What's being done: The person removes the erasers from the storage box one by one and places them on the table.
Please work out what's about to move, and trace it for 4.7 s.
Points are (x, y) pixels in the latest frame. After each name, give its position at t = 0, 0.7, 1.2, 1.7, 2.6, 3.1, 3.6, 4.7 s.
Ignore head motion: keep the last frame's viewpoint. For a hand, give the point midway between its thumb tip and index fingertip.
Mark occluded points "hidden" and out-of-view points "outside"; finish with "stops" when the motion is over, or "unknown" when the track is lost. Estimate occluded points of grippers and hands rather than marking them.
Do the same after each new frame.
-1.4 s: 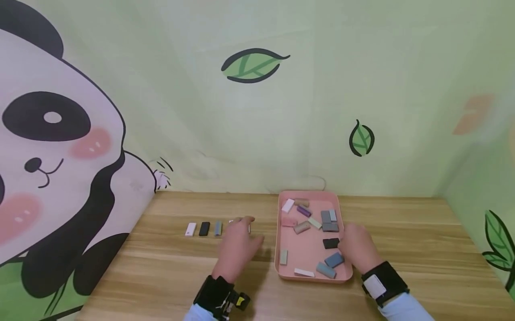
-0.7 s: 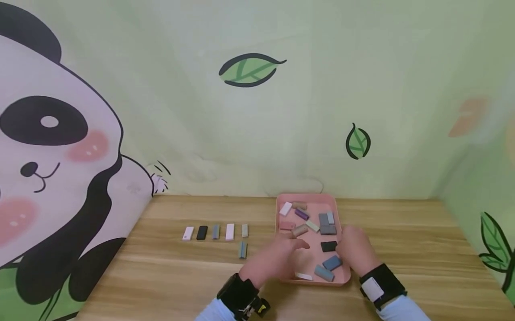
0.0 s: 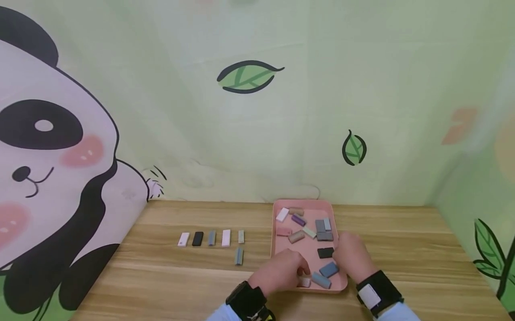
white eraser: (304, 282) (304, 281) (304, 279) (258, 228) (223, 247) (225, 252) (224, 253) (222, 258)
left hand: (299, 270) (300, 271) (299, 269) (257, 225) (223, 245) (224, 250) (223, 251) (316, 247)

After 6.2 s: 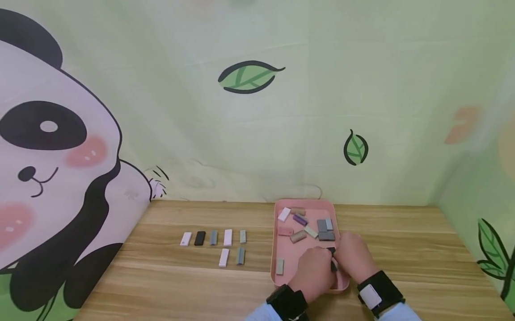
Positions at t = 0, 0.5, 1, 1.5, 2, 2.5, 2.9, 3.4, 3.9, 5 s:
blue eraser: (333, 266) (308, 247) (264, 220) (225, 223) (211, 245) (211, 251) (211, 252) (211, 254) stops
left hand: (321, 260) (302, 244) (263, 216) (228, 218) (214, 238) (213, 247) (213, 248) (226, 230) (273, 217) (324, 249)

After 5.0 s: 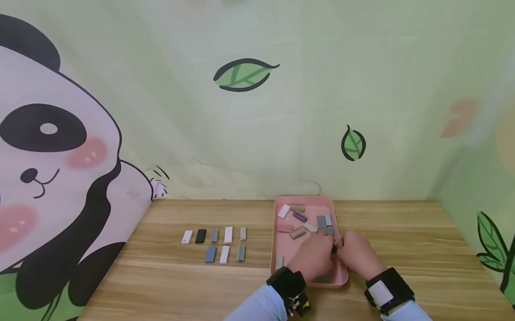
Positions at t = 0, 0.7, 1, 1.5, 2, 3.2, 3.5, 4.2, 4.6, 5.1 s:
black eraser: (334, 249) (331, 252) (328, 255) (283, 229) (201, 222) (199, 250) stops
left hand: (323, 245) (321, 247) (317, 248) (281, 226) (207, 218) (202, 242) (208, 231) (299, 229) (320, 251) (322, 263)

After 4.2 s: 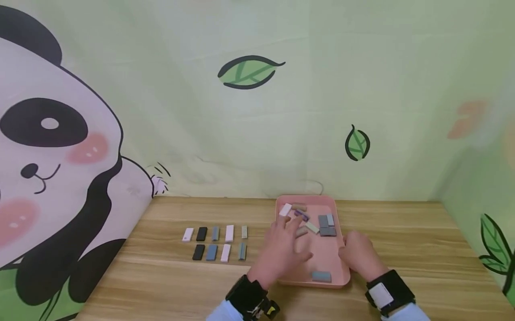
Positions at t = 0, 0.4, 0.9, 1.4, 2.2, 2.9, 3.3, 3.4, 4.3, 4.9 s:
light blue eraser: (321, 276) (321, 276) (321, 276) (326, 273) (300, 255) (204, 227) (184, 240) (184, 241) (185, 243) (185, 251)
left hand: (301, 228) (322, 250) (323, 262) (319, 267) (298, 248) (210, 220) (188, 232) (189, 234) (190, 234) (241, 209)

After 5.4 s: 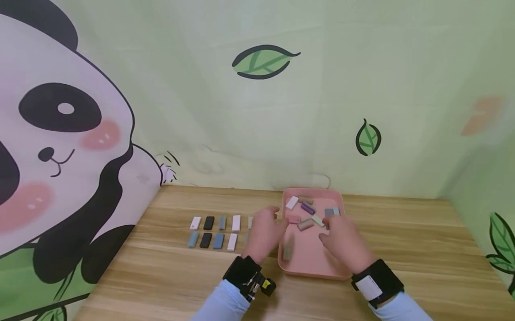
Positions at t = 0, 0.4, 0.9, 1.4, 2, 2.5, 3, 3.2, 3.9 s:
gray-green eraser: (286, 252) (286, 252) (286, 250) hidden hidden (315, 226) (366, 218) (366, 221) (364, 222)
left hand: (278, 209) (281, 218) stops
right hand: (312, 225) (287, 238) (278, 242) (285, 242) (291, 244) (309, 223) (354, 212) (355, 215) (353, 218)

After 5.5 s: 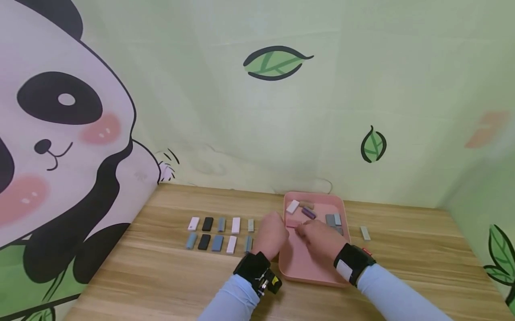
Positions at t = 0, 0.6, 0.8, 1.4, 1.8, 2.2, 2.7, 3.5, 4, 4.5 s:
tan eraser: (304, 238) (304, 246) (305, 250) (332, 216) (361, 202) (377, 217) (376, 228) (376, 230) stops
right hand: (292, 229) (294, 238) (296, 242) (320, 211) (349, 199) (365, 213) (365, 223) (366, 225) (320, 202) (302, 211)

